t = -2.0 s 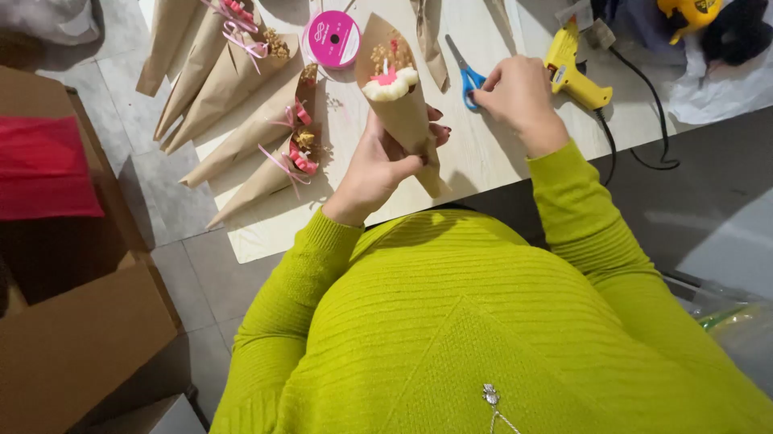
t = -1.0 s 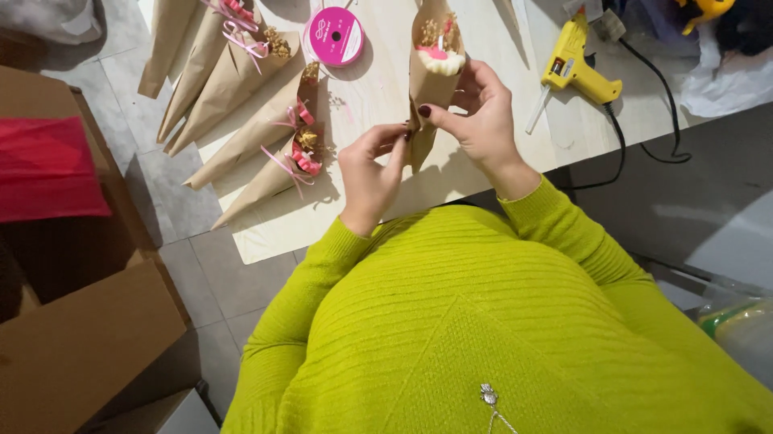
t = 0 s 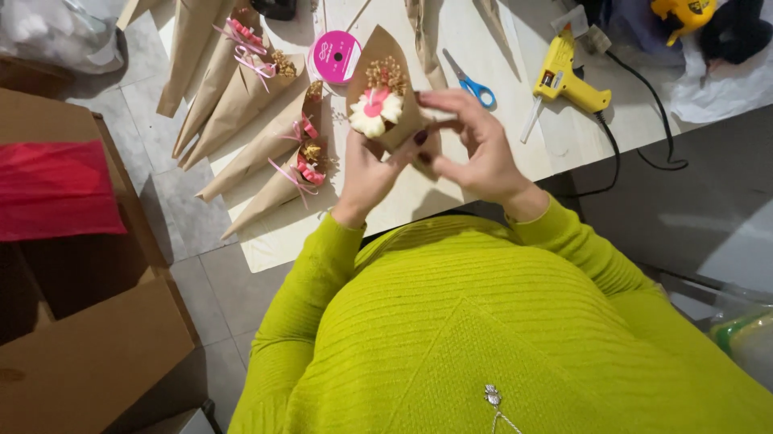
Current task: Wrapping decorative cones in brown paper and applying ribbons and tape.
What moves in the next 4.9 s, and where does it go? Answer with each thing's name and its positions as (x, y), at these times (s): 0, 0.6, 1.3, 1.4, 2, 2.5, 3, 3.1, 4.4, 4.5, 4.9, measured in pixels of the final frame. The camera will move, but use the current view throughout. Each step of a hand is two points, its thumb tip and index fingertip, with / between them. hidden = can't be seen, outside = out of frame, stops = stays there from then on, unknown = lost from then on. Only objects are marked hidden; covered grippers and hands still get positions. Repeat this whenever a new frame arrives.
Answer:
brown paper wrap with flower bouquet: (391, 106) (395, 116) (357, 146) (358, 147) (389, 138) (411, 140) (419, 137) (420, 138) (414, 143) (417, 141) (430, 143)
blue-handled scissors: (467, 82) (467, 82) (467, 82) (467, 82) (467, 82) (467, 82) (467, 82) (467, 82) (468, 37) (493, 29) (493, 29)
left hand: (419, 145)/(403, 106) (397, 125)/(375, 86) (303, 150)/(358, 63) (299, 147)/(362, 66) (303, 125)/(387, 71) (396, 122)/(398, 88) (399, 130)/(396, 83) (398, 131)/(395, 82) (432, 229)/(415, 163) (426, 231)/(417, 162) (401, 208)/(420, 160)
right hand: (424, 154)/(425, 95) (455, 116)/(462, 112) (409, 253)/(412, 239) (410, 256)/(401, 246) (422, 186)/(426, 170) (438, 154)/(447, 124) (461, 141)/(458, 120) (463, 138)/(462, 120) (446, 117)/(462, 75) (445, 136)/(445, 109) (470, 165)/(464, 125)

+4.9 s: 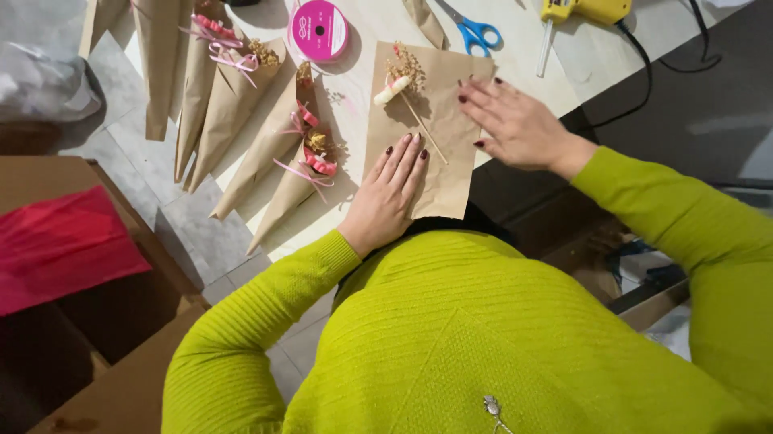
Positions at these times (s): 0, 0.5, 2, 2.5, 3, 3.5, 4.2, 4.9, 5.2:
brown paper wrap with flower bouquet: (426, 130) (426, 130) (441, 122) (442, 118) (422, 142) (401, 94) (415, 92) (431, 123) (431, 120)
left hand: (412, 205)/(422, 151) (424, 200)/(442, 159) (388, 199)/(396, 187) (360, 133)/(404, 125) (375, 144)/(339, 118) (321, 92)/(328, 67) (381, 93)/(359, 47) (422, 117)/(378, 40) (411, 106)/(369, 44)
right hand: (477, 141)/(462, 100) (485, 139)/(473, 92) (423, 218)/(423, 184) (466, 189)/(456, 181) (445, 222)/(439, 219) (448, 73)/(474, 13) (468, 29)/outside (404, 48)/(387, 25) (407, 45)/(389, 11)

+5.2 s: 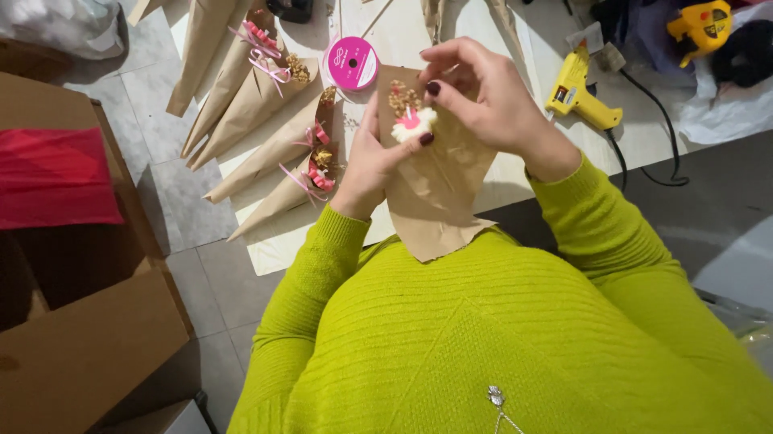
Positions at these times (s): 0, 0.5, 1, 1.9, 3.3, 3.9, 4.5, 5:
brown paper wrap with flower bouquet: (435, 159) (426, 152) (416, 154) (431, 141) (415, 152) (425, 154) (416, 143) (402, 142)
left hand: (423, 141)/(399, 81) (417, 113)/(391, 79) (386, 110)/(386, 84) (404, 110)/(384, 76) (400, 105)/(373, 78) (413, 110)/(387, 50) (411, 106)/(376, 50) (381, 104)/(342, 53)
right hand: (433, 90)/(425, 59) (456, 125)/(464, 120) (439, 142)/(448, 138) (456, 113)/(466, 105) (443, 168)/(463, 126) (474, 144)/(476, 121) (459, 136)/(466, 133) (554, 203)/(551, 209)

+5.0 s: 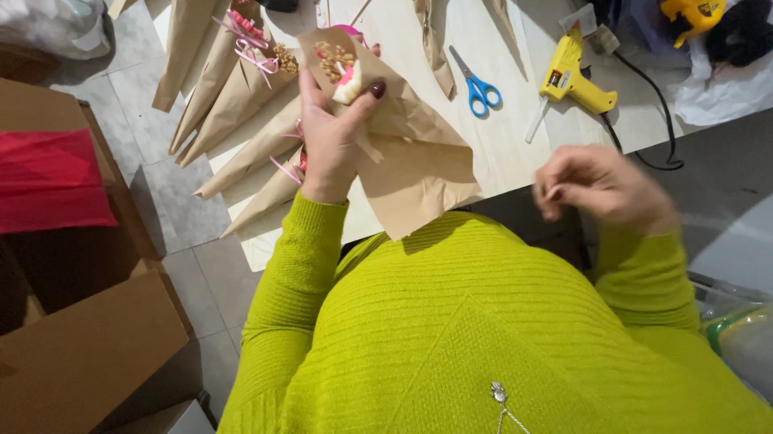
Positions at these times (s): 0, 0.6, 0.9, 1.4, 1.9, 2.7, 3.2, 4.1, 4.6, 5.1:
brown paper wrap with flower bouquet: (396, 135) (269, 193) (317, 154) (385, 117) (348, 140) (338, 153) (500, 134) (518, 126) (453, 152) (430, 155)
left hand: (374, 97)/(330, 45) (236, 178)/(199, 57) (323, 123)/(271, 9) (392, 79)/(346, 23) (293, 95)/(267, 43) (276, 106)/(241, 49) (510, 100)/(474, 40) (38, 178)/(70, 153) (233, 251)/(287, 234) (266, 150)/(309, 147)
right hand: (555, 193)/(551, 198) (629, 142)/(628, 144) (483, 69)/(486, 26) (402, 155)/(405, 62) (401, 188)/(402, 102) (423, 178)/(443, 113) (532, 165)/(525, 95) (508, 159)/(516, 93) (463, 165)/(454, 113) (443, 162)/(452, 102)

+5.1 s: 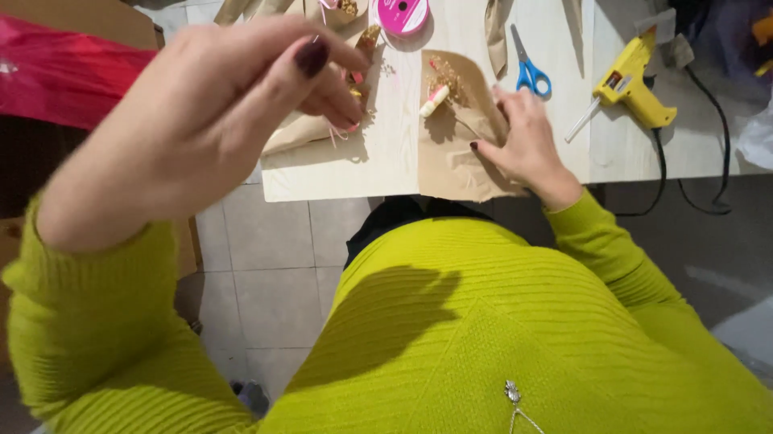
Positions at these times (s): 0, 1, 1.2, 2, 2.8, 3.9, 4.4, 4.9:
brown paper wrap with flower bouquet: (465, 130) (556, 85) (556, 85) (556, 85) (556, 85) (556, 85) (556, 85) (557, 123)
left hand: (314, 47)/(355, 66) (346, 75)/(319, 64) (571, 130)/(578, 80) (443, 80)/(433, 58) (383, 40)/(486, 57) (362, 105)/(374, 78) (451, 160)/(458, 137) (474, 169)/(480, 163)

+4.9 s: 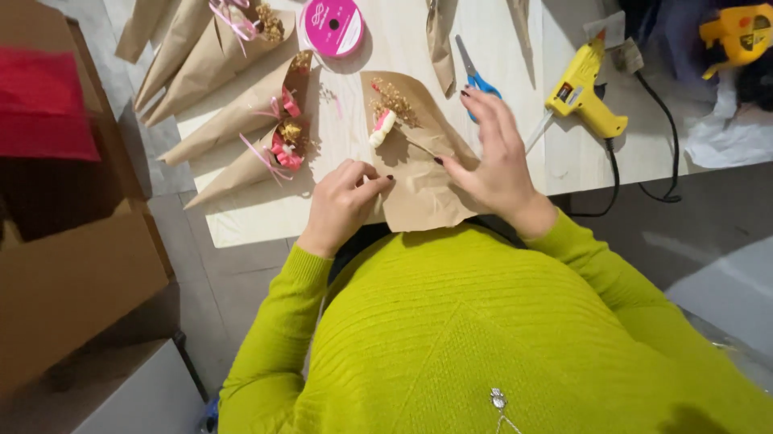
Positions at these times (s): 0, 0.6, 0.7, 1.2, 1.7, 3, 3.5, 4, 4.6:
brown paper wrap with flower bouquet: (417, 154) (344, 128) (340, 131) (327, 128) (367, 138) (331, 128) (321, 133) (315, 136) (313, 137)
left hand: (382, 187)/(385, 180) (334, 158)/(324, 110) (333, 159)/(326, 108) (325, 131)/(361, 137) (340, 101)/(349, 115) (318, 81)/(326, 53) (332, 92)/(325, 50) (333, 98)/(320, 56) (334, 97)/(326, 59)
right hand: (442, 155)/(464, 101) (422, 180)/(416, 161) (415, 171)/(413, 152) (397, 198)/(394, 159) (404, 114)/(409, 109) (385, 141)/(386, 115) (387, 142)/(387, 122) (387, 131)/(390, 115) (392, 129)/(399, 124)

